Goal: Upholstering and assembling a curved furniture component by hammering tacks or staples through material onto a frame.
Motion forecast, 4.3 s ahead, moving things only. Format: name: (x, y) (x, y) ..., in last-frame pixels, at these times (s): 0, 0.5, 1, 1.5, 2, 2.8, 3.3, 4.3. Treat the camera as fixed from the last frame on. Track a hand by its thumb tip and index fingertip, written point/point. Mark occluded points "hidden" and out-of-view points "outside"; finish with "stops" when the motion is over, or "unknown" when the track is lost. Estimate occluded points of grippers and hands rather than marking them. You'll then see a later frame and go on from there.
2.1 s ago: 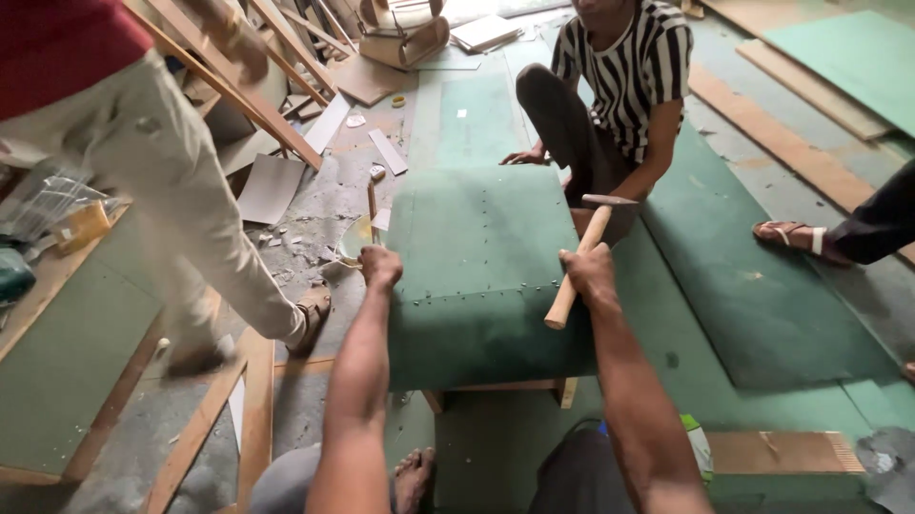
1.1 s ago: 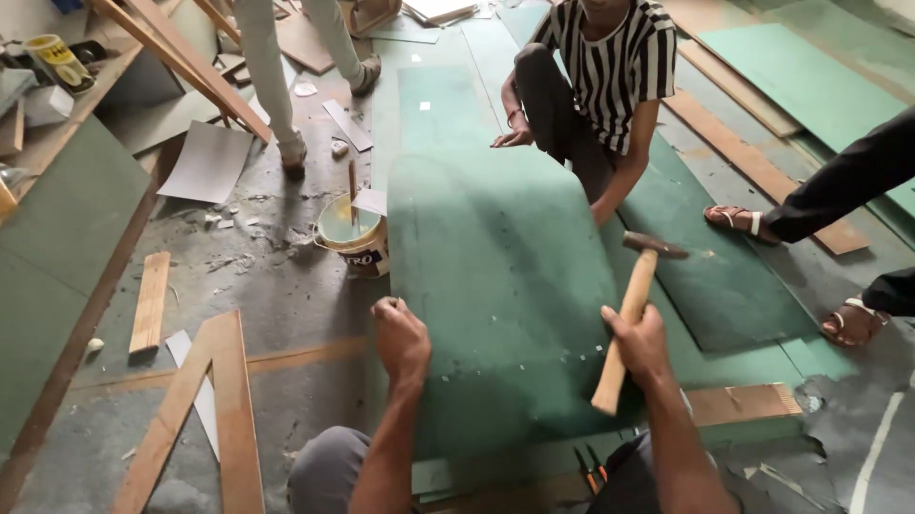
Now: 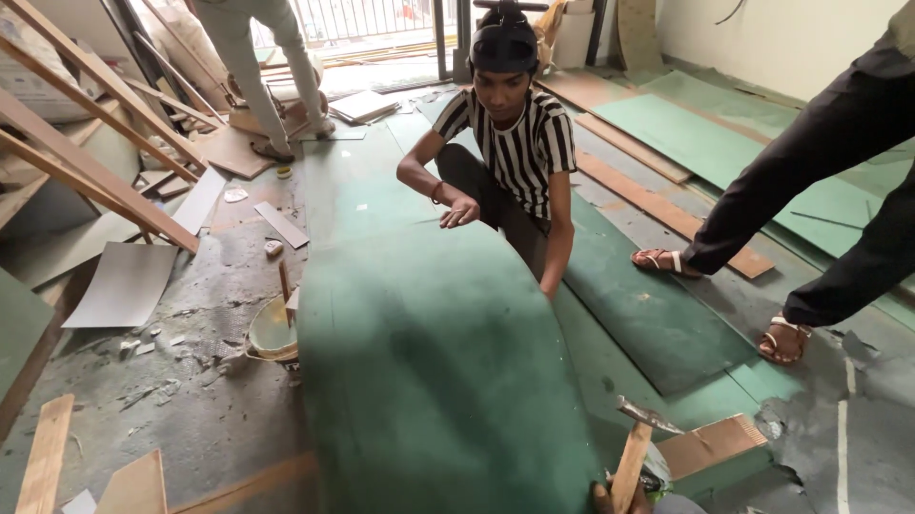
wooden-handled hammer: hidden hidden hidden (631, 472) (627, 458) (627, 462) (640, 479) outside
curved wooden frame covered in green sheet: hidden hidden hidden (478, 442) (489, 432) (479, 419) (456, 424) (455, 422)

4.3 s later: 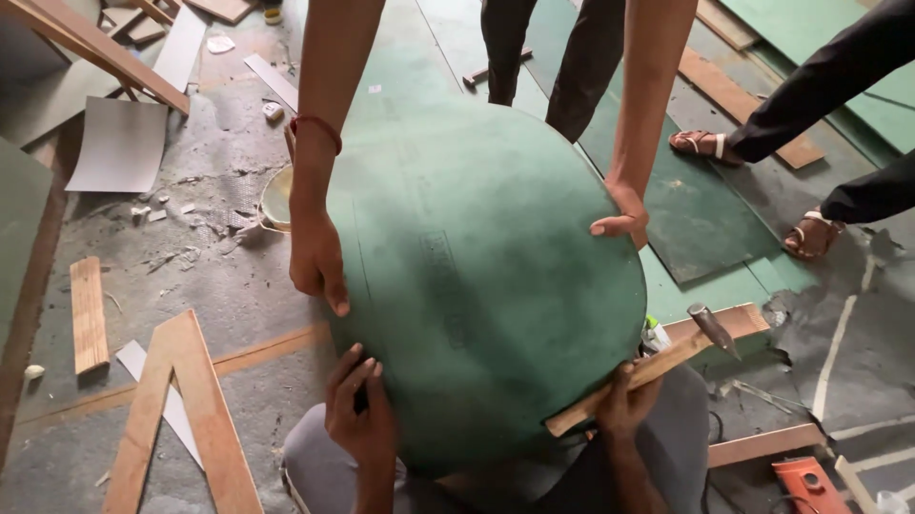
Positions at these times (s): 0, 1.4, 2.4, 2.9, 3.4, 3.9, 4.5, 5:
wooden-handled hammer: (658, 366) (636, 380) (593, 454) (610, 438) (610, 493) (620, 465) (585, 449) (615, 500)
curved wooden frame covered in green sheet: (479, 278) (478, 277) (486, 258) (487, 254) (486, 242) stops
left hand: (372, 368)/(369, 363) (380, 392)/(378, 391) (522, 363)/(508, 360) (518, 368)/(503, 351) (534, 297)/(522, 242) stops
right hand: (627, 366)/(637, 362) (612, 375)/(614, 380) (570, 457)/(575, 436) (588, 442)/(593, 423) (589, 504)/(598, 499) (580, 458)/(585, 438) (548, 455)/(555, 435) (555, 447)/(563, 433)

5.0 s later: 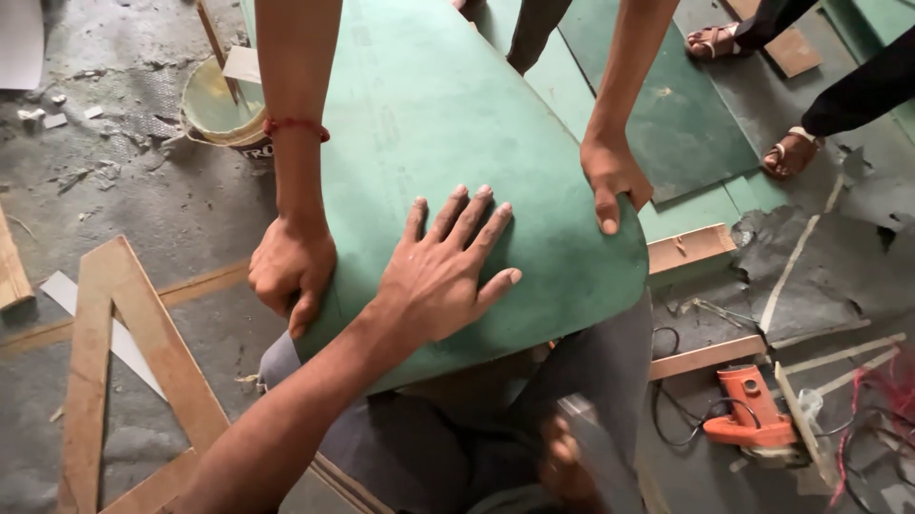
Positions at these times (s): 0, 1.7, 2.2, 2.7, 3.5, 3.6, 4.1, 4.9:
wooden-handled hammer: (589, 450) (640, 328) (607, 302) (600, 292) (554, 382) (529, 394) (469, 426) (503, 482)
curved wooden frame covered in green sheet: (457, 193) (452, 251) (452, 251) (452, 251) (496, 213) (493, 208) (481, 227) (485, 211)
right hand: (531, 400)/(539, 384) (653, 338)/(617, 322) (606, 315)/(582, 305) (594, 313)/(575, 294) (559, 404)/(531, 382) (536, 417)/(513, 397) (487, 444)/(460, 400) (495, 454)/(472, 426)

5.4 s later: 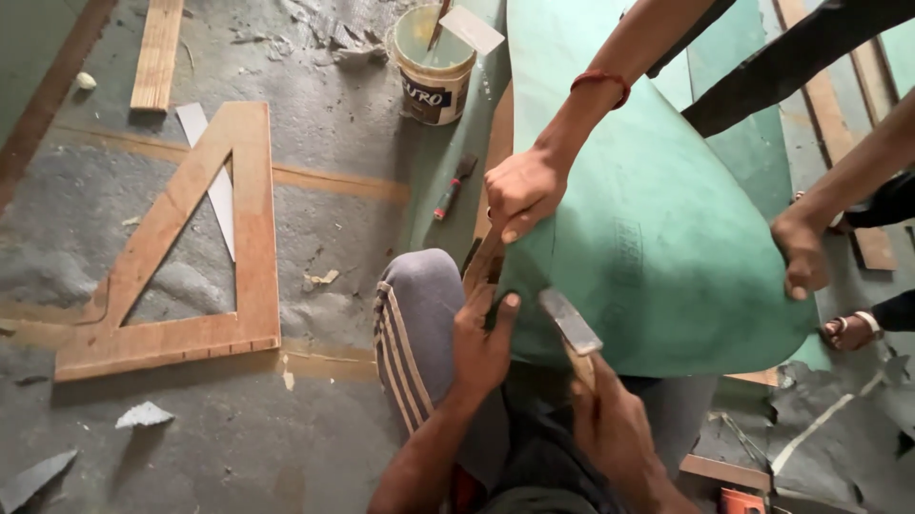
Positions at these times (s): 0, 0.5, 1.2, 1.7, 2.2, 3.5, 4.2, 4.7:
wooden-handled hammer: (583, 364) (637, 422) (739, 297) (734, 295) (729, 293) (719, 322) (639, 312) (605, 304)
curved wooden frame covered in green sheet: (636, 228) (642, 223) (627, 255) (627, 255) (627, 255) (646, 210) stops
left hand: (514, 296)/(513, 296) (513, 299)/(514, 303) (361, 264)/(367, 260) (423, 267)/(421, 255) (418, 246)/(423, 239) (546, 261)/(551, 257) (540, 268)/(526, 246) (521, 269)/(509, 231)
right hand: (579, 391)/(589, 358) (583, 404)/(585, 383) (743, 314)/(709, 284) unknown

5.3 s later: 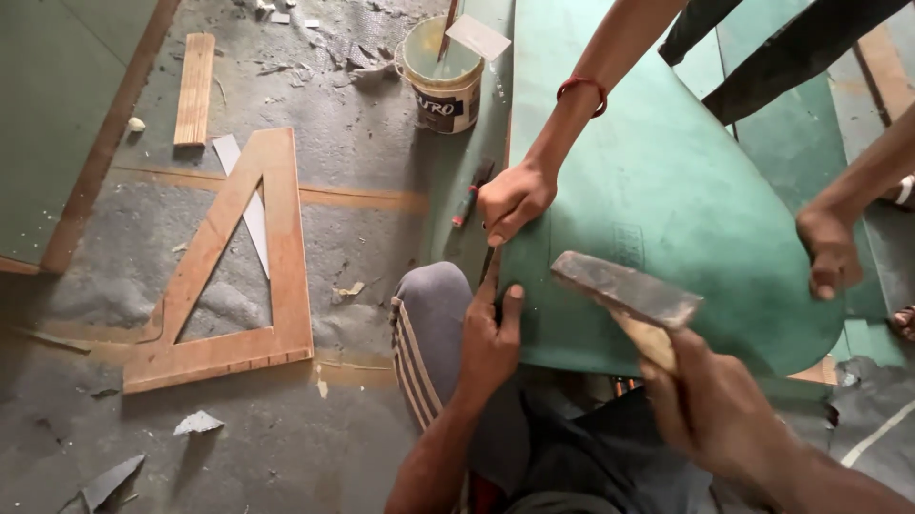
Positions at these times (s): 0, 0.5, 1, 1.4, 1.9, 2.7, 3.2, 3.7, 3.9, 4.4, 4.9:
wooden-handled hammer: (646, 331) (592, 312) (592, 314) (716, 260) (721, 255) (696, 242) (696, 260) (655, 285) (649, 301) (635, 299) (680, 282)
curved wooden frame covered in green sheet: (658, 217) (654, 222) (669, 219) (646, 248) (646, 248) (646, 248) (654, 236) (660, 229) (661, 233) (668, 234) (661, 222)
left hand: (515, 287)/(498, 243) (513, 287)/(500, 245) (520, 285)/(503, 238) (394, 237)/(399, 247) (447, 261)/(449, 257) (459, 273)/(464, 261) (536, 261)/(550, 252) (544, 260)/(551, 245) (548, 266)/(538, 240) (546, 268)/(535, 240) (520, 269)/(502, 236)
right hand: (638, 368)/(645, 307) (608, 352)/(610, 300) (610, 354)/(605, 300) (715, 260)/(688, 233) (700, 283)/(691, 246) (667, 273)/(669, 223) (663, 281)/(669, 229) (652, 308)/(635, 286) (649, 325)/(635, 291) (638, 324)/(629, 280) (666, 322)/(655, 278)

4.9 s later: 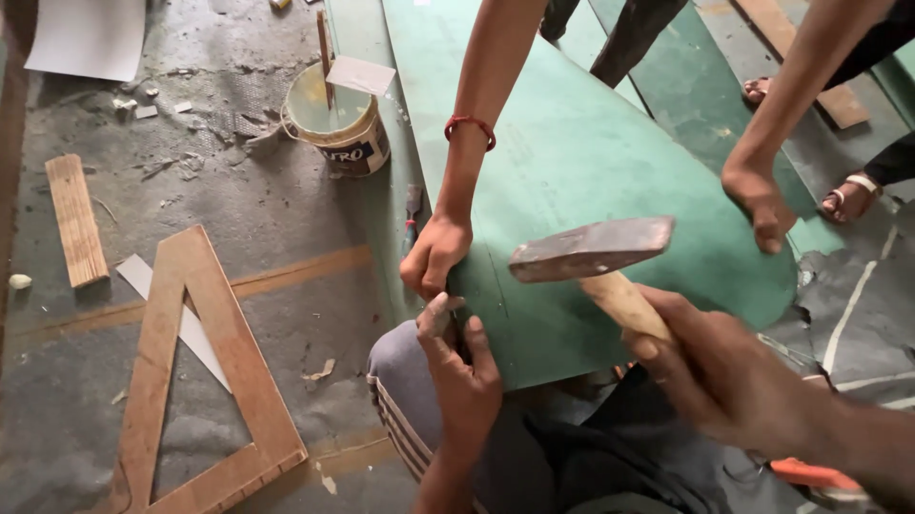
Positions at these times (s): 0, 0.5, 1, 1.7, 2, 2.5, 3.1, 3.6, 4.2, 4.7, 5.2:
wooden-handled hammer: (626, 303) (570, 333) (642, 319) (586, 283) (582, 286) (554, 316) (640, 246) (626, 229) (614, 228) (608, 240) (607, 241)
left hand: (474, 324)/(446, 297) (474, 324)/(447, 299) (473, 323)/(449, 298) (470, 323)/(445, 298) (467, 323)/(441, 298) (465, 324)/(441, 299) (373, 333)/(372, 323) (421, 304)/(413, 293) (379, 277)/(380, 274) (491, 269)/(490, 262) (494, 275)/(494, 262)
right hand: (625, 349)/(602, 302) (587, 365)/(565, 321) (620, 290)/(589, 272) (611, 333)/(571, 247) (612, 333)/(570, 249) (588, 352)/(552, 280) (643, 252)/(605, 232) (629, 242)/(602, 218) (608, 250)/(587, 215) (599, 262)/(584, 223) (602, 259)/(583, 225)

